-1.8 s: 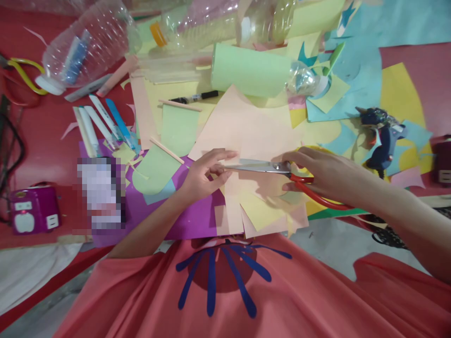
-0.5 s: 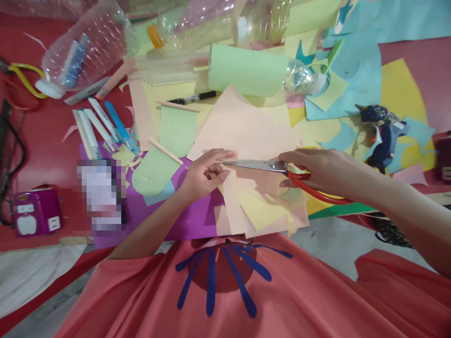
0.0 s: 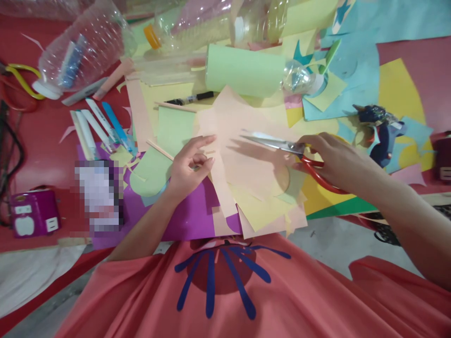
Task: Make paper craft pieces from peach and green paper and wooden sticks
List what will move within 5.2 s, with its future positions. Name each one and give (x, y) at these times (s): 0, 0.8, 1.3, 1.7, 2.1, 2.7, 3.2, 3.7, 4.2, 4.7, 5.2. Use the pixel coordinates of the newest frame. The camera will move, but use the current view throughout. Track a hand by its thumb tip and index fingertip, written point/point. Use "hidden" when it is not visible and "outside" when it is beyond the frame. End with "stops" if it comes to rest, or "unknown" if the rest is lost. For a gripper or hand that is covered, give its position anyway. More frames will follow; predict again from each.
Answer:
scissors with red and yellow handles: (296, 149) (310, 143) (310, 143) (310, 143) (310, 143) (310, 143) (310, 143) (310, 143) (314, 142) (299, 159) (283, 163)
peach paper strip: (214, 150) (220, 142) (215, 141) (235, 160) (231, 149) (229, 149) (227, 149) (222, 148) (225, 150) (228, 152) (230, 154)
left hand: (212, 159)/(216, 139) (225, 148)/(222, 126) (218, 147)/(214, 127) (204, 138)/(208, 137) (221, 155)/(226, 141) (227, 162)/(230, 139) (228, 165)/(234, 144) (223, 160)/(228, 140) (225, 164)/(231, 142) (227, 167)/(234, 145) (229, 169)/(239, 149)
right hand: (292, 161)/(294, 147) (244, 158)/(248, 158) (228, 165)/(221, 164) (239, 151)/(238, 144) (236, 157)/(233, 143) (233, 164)/(226, 135) (231, 166)/(223, 131) (321, 159)/(326, 133) (318, 152)/(315, 138) (294, 175)/(293, 158) (276, 176)/(275, 162)

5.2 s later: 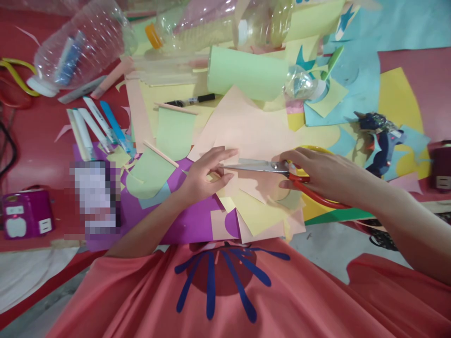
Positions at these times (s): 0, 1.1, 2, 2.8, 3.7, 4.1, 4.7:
scissors with red and yellow handles: (283, 168) (315, 140) stops
peach paper strip: (230, 158) (228, 149) (237, 151) (235, 154) stops
left hand: (229, 174)/(240, 153) (223, 159)/(220, 140) (222, 168)/(228, 150) (228, 178)/(234, 165) (217, 173)/(233, 164) stops
right hand: (276, 182)/(275, 166) (242, 173)/(239, 146) (249, 146)/(240, 140) (239, 146)/(233, 150) (239, 156)/(234, 149) (240, 172)/(231, 168) (243, 179)/(234, 173)

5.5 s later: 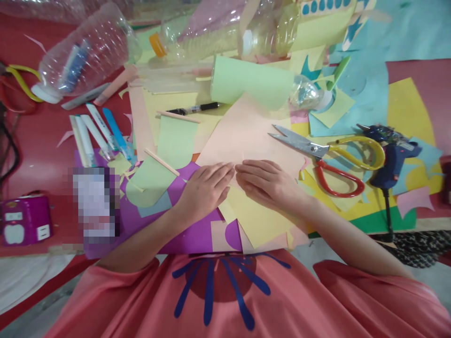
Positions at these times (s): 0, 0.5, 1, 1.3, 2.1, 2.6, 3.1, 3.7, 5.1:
black pen: (194, 109) (194, 109) (181, 102) (302, 92) (262, 177) (261, 177) (261, 177) (274, 173) (261, 175)
left hand: (228, 185)/(236, 171) (233, 190)/(233, 173) (234, 191)/(233, 175) (234, 192)/(233, 174) (234, 191)/(235, 174) (220, 178)/(234, 170) (221, 179)/(236, 173) (228, 188)/(236, 175) (225, 178)/(235, 172)
right hand: (245, 186)/(235, 179) (236, 126)/(226, 121) (207, 107)/(205, 102) (232, 118)/(243, 119) (237, 167)/(232, 158) (237, 169)/(233, 156) (235, 169)/(231, 155) (248, 154)/(239, 150) (239, 173)/(232, 156)

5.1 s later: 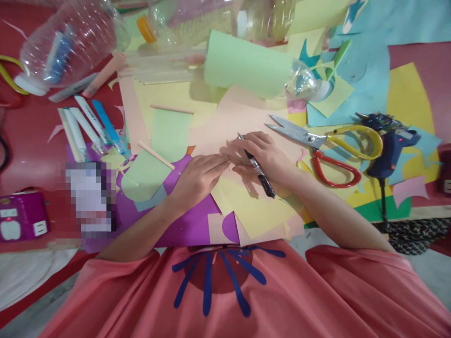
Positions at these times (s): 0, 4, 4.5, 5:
black pen: (256, 167) hidden (276, 155) (278, 151)

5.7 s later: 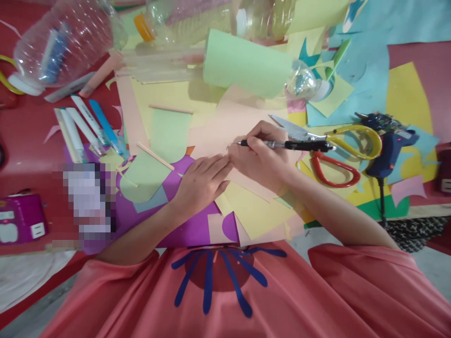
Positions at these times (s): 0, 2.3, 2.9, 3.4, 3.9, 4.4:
black pen: (280, 145) hidden (263, 141) stops

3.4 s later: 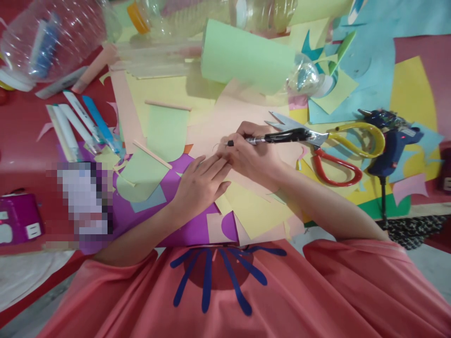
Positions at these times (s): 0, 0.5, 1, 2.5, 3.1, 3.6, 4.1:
black pen: (266, 138) (267, 137) (267, 137) (255, 149) (269, 142) (279, 174) (262, 179)
left hand: (226, 179)/(231, 167) (226, 179)/(231, 167) (227, 179)/(231, 166) (226, 179)/(232, 165) (216, 164)/(217, 148) (226, 159)/(231, 163) (224, 157)/(229, 163)
right hand: (225, 135)/(248, 147) (226, 137)/(250, 146) (227, 136)/(251, 146) (232, 147)/(226, 129) (236, 138)/(235, 116) (262, 155)/(249, 146) (346, 167)/(343, 140)

